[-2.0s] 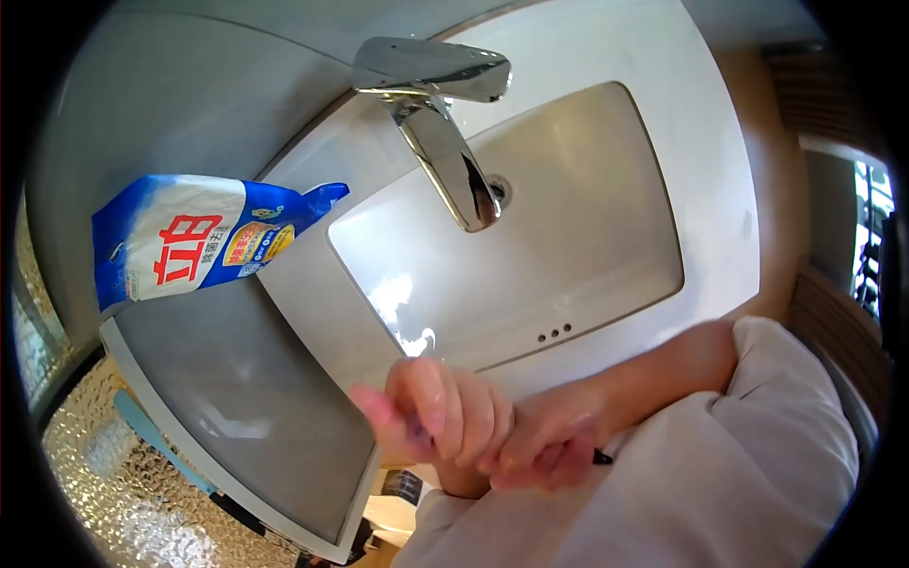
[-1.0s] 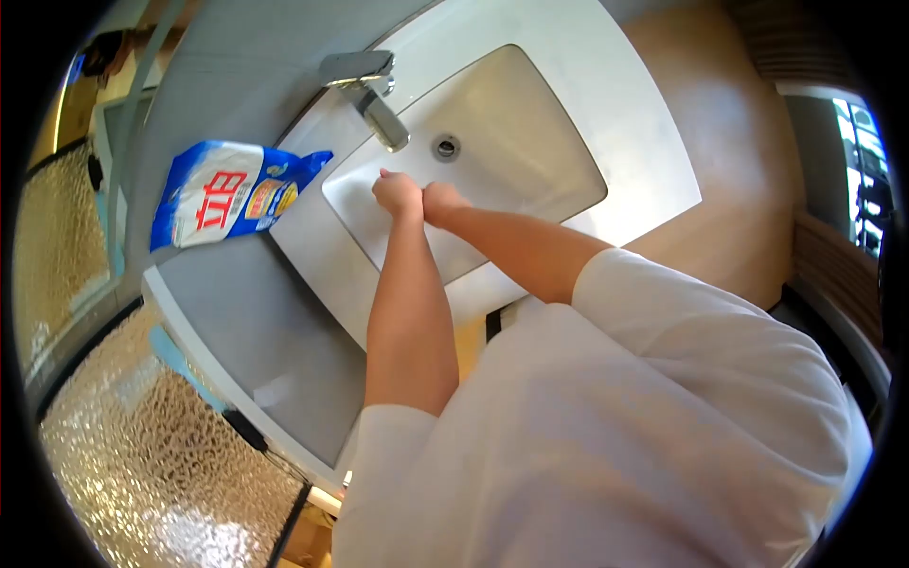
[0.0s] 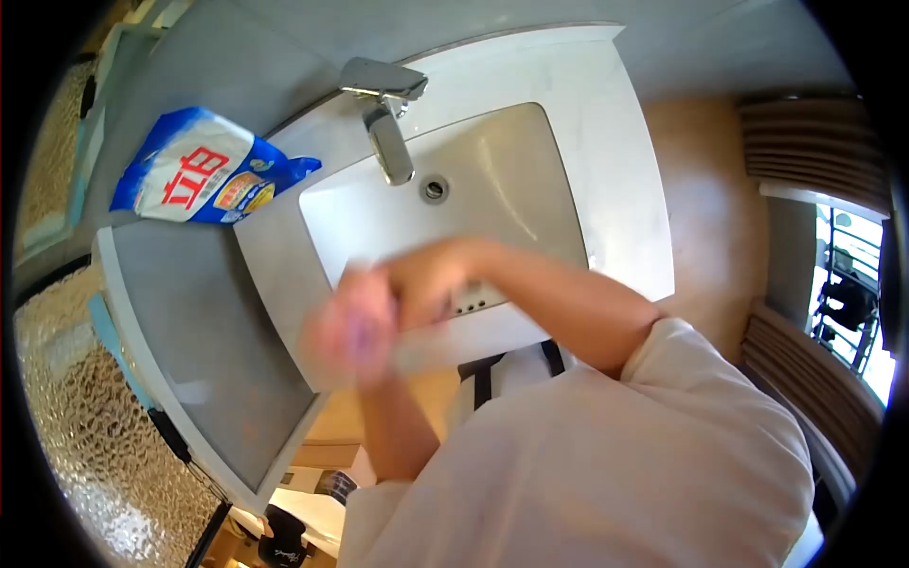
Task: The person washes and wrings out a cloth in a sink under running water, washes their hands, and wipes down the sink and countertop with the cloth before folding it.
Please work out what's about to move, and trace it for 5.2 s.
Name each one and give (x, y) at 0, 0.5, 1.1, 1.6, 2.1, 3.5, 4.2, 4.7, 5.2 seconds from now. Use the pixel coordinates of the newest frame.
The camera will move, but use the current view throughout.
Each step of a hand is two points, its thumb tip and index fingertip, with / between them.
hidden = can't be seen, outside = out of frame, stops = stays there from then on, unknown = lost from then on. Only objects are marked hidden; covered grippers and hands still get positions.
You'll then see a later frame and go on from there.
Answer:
purple and gray cloth: (365, 335) (404, 356) (557, 292) (737, 389) (742, 358) (761, 356) (713, 211) (640, 245) (614, 172)
left hand: (356, 315)/(368, 301) (376, 344)/(371, 318) (571, 313)/(523, 251) (745, 401)/(730, 374) (744, 353)/(741, 358) (737, 368)/(736, 351) (658, 256)/(667, 248) (636, 275)/(631, 246) (619, 180)/(604, 144)
right hand: (413, 324)/(412, 321) (394, 321)/(389, 297) (547, 330)/(560, 294) (738, 383)/(753, 357) (761, 333)/(760, 323) (796, 327)/(810, 316) (746, 212)/(748, 203) (654, 269)/(654, 239) (620, 174)/(619, 132)

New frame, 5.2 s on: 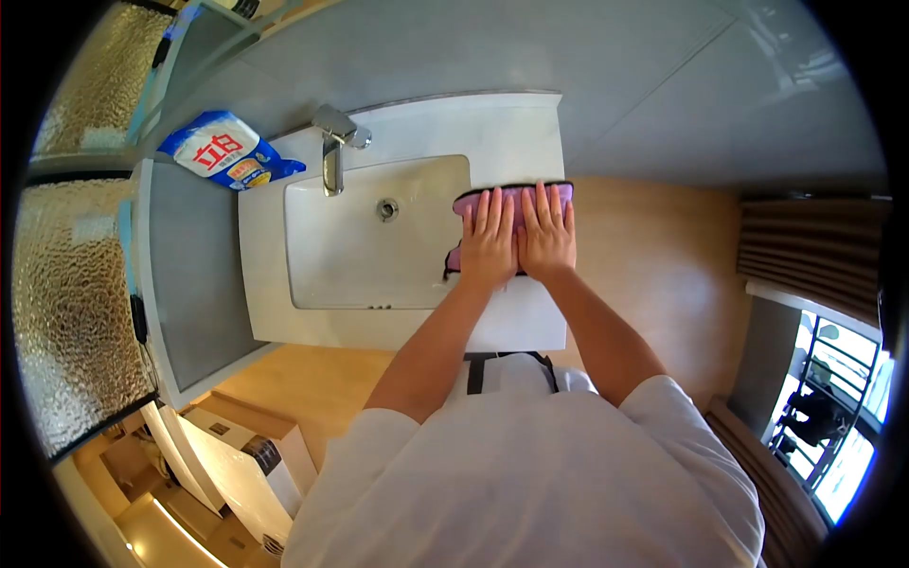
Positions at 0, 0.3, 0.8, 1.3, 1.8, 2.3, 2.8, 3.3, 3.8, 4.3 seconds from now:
purple and gray cloth: (514, 224) (508, 151) (504, 141) (505, 139) (505, 144) (514, 232) (507, 312) (400, 335) (299, 330) (254, 296)
left hand: (516, 232)/(508, 199) (511, 156)/(506, 127) (511, 141)/(510, 115) (510, 145)/(505, 117) (517, 149)/(519, 121) (519, 242)/(512, 211) (512, 330)/(503, 301) (408, 348)/(384, 327) (306, 334)/(288, 325) (250, 297)/(238, 290)
right hand: (521, 227)/(529, 191) (519, 155)/(524, 124) (521, 139)/(522, 111) (522, 143)/(527, 116) (522, 146)/(530, 119) (526, 237)/(531, 203) (519, 321)/(522, 287) (407, 344)/(390, 316) (301, 335)/(284, 315) (251, 298)/(239, 280)

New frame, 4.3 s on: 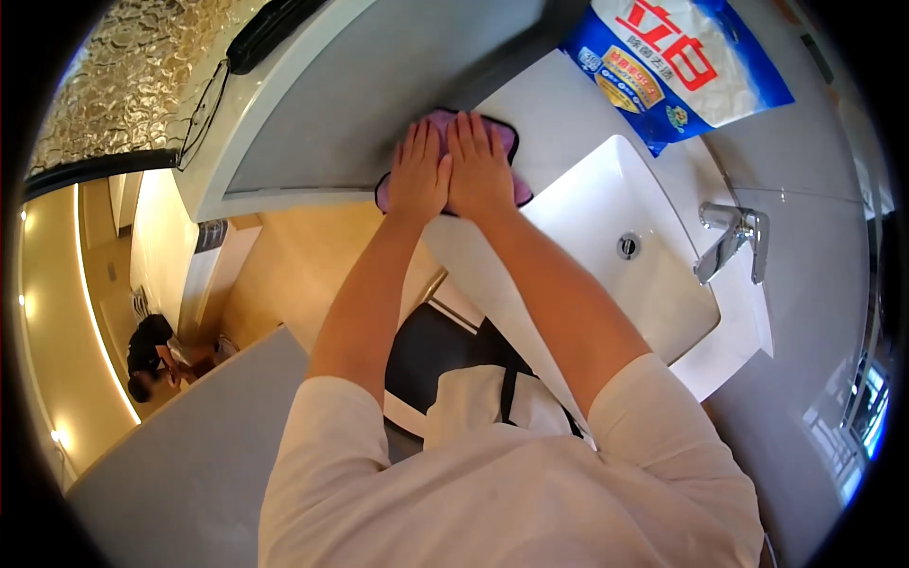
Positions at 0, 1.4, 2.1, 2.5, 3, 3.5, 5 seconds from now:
purple and gray cloth: (452, 163) (602, 413) (472, 240) (500, 132) (554, 104) (470, 221) (583, 80)
blue and white detergent bag: (665, 64) (665, 64) (665, 64) (665, 64) (665, 64) (665, 64) (686, 539)
left hand: (447, 158)/(433, 127) (596, 431)/(605, 402) (482, 250)/(456, 212) (504, 131)/(491, 95) (570, 113)/(561, 70) (481, 251)/(463, 199) (612, 70)/(586, 38)
right hand: (448, 163)/(455, 125) (594, 428)/(611, 406) (473, 261)/(476, 219) (487, 142)/(503, 99) (570, 116)/(582, 86) (750, 120)/(778, 126) outside

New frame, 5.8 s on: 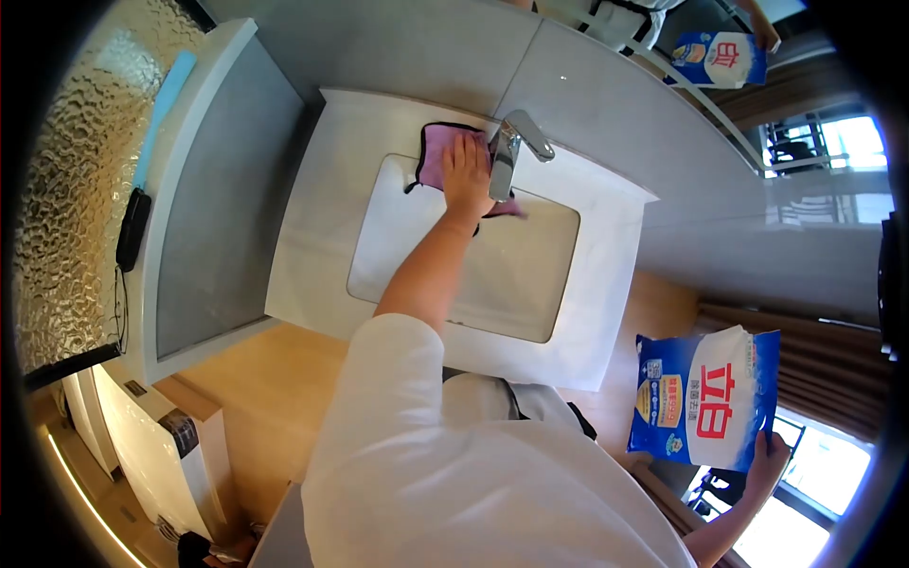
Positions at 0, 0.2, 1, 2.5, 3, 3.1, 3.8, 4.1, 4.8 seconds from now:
purple and gray cloth: (457, 165) (448, 164) (448, 152) (442, 170) (444, 163) (444, 163) (450, 156) (453, 150) (529, 180)
blue and white detergent bag: (706, 399) (709, 402) (693, 460) (346, 65) (365, 84) stops
left hand: (489, 173)/(475, 140) (472, 174)/(473, 142) (480, 160)/(465, 133) (470, 174)/(465, 150) (478, 176)/(469, 151) (481, 179)/(472, 152) (483, 166)/(470, 141) (485, 160)/(484, 140) (547, 185)/(541, 162)
right hand: (764, 431)/(761, 440) (759, 439)/(754, 449) (736, 469)/(741, 471) (334, 22)/(346, 18) (398, 36)/(401, 30) (390, 32)/(389, 29) (572, 125)/(569, 115) (590, 307)/(586, 305) (580, 321)/(578, 316)

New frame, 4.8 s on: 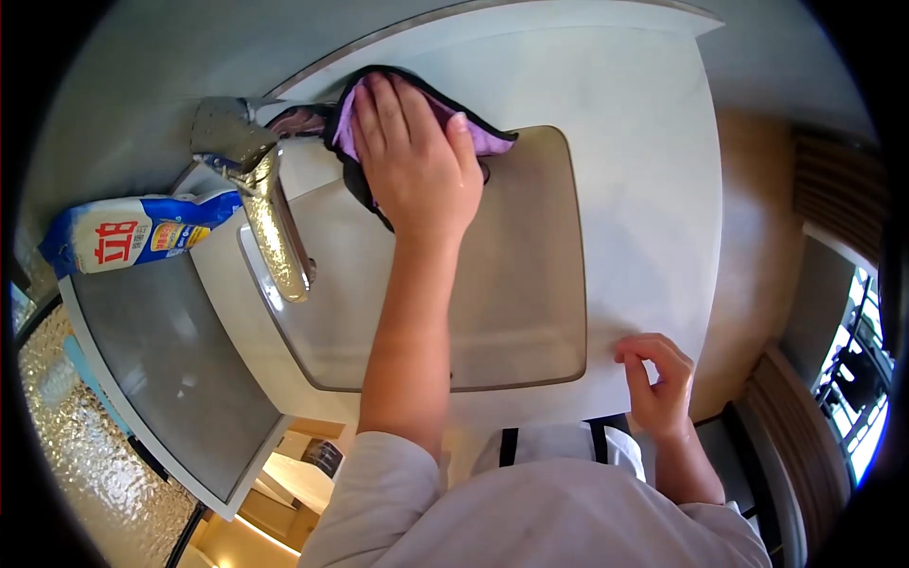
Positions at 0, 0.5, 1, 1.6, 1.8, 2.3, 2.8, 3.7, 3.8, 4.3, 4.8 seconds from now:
purple and gray cloth: (405, 135) (550, 84) (611, 87) (644, 341) (629, 356) (574, 349) (565, 231) (547, 350) (541, 348) (373, 384) (357, 391)
left hand: (453, 114)/(407, 79) (638, 118)/(632, 56) (691, 121)/(704, 65) (673, 397)/(699, 356) (663, 406)/(688, 367) (634, 351)/(602, 302) (608, 201)/(560, 135) (575, 385)/(570, 359) (574, 381)/(574, 360) (399, 380)/(375, 353) (366, 397)/(344, 374)
right hand: (631, 354)/(625, 349) (670, 380)/(666, 375) (667, 398)/(662, 396) (740, 381)/(733, 375) (724, 384)/(718, 379) (687, 380)/(676, 377) (653, 385)/(641, 383) (502, 375)/(495, 369) (496, 378)/(494, 368) (409, 401)/(411, 378) (375, 385)/(360, 381)

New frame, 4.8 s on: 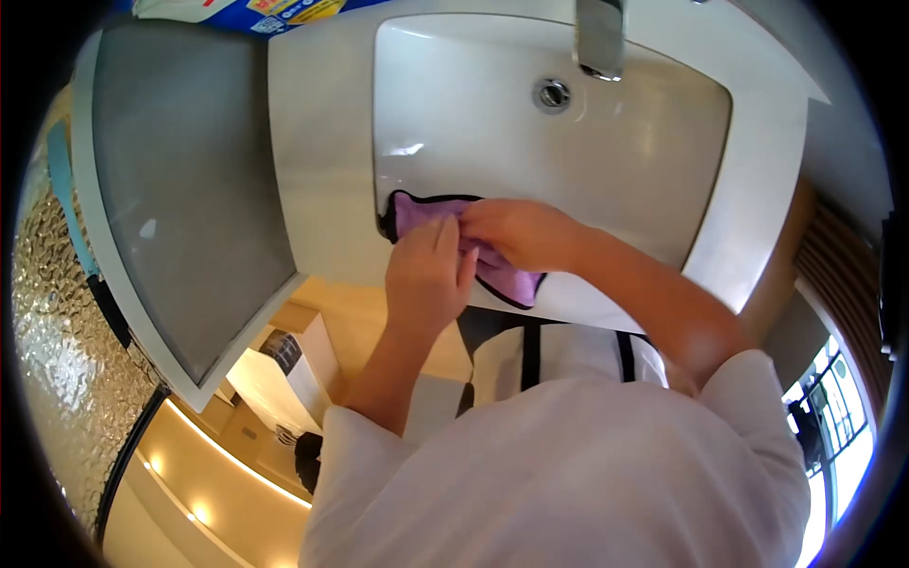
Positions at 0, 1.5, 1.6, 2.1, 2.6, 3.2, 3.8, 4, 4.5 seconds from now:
purple and gray cloth: (462, 244) (426, 120) (427, 108) (459, 93) (460, 186) (527, 160) (606, 114) (639, 128) (545, 210)
left hand: (471, 254)/(455, 220) (381, 289)/(382, 267) (384, 285)/(387, 262) (408, 286)/(413, 261) (421, 287)/(424, 262) (445, 271)/(461, 240) (449, 246)/(460, 218) (449, 246)/(461, 222) (475, 246)/(491, 223)
right hand: (489, 241)/(468, 233) (428, 123)/(411, 117) (430, 105)/(411, 98) (461, 112)/(445, 69) (467, 200)/(441, 177) (527, 179)/(514, 143) (624, 127)/(599, 90) (639, 148)/(624, 104) (552, 240)/(520, 205)

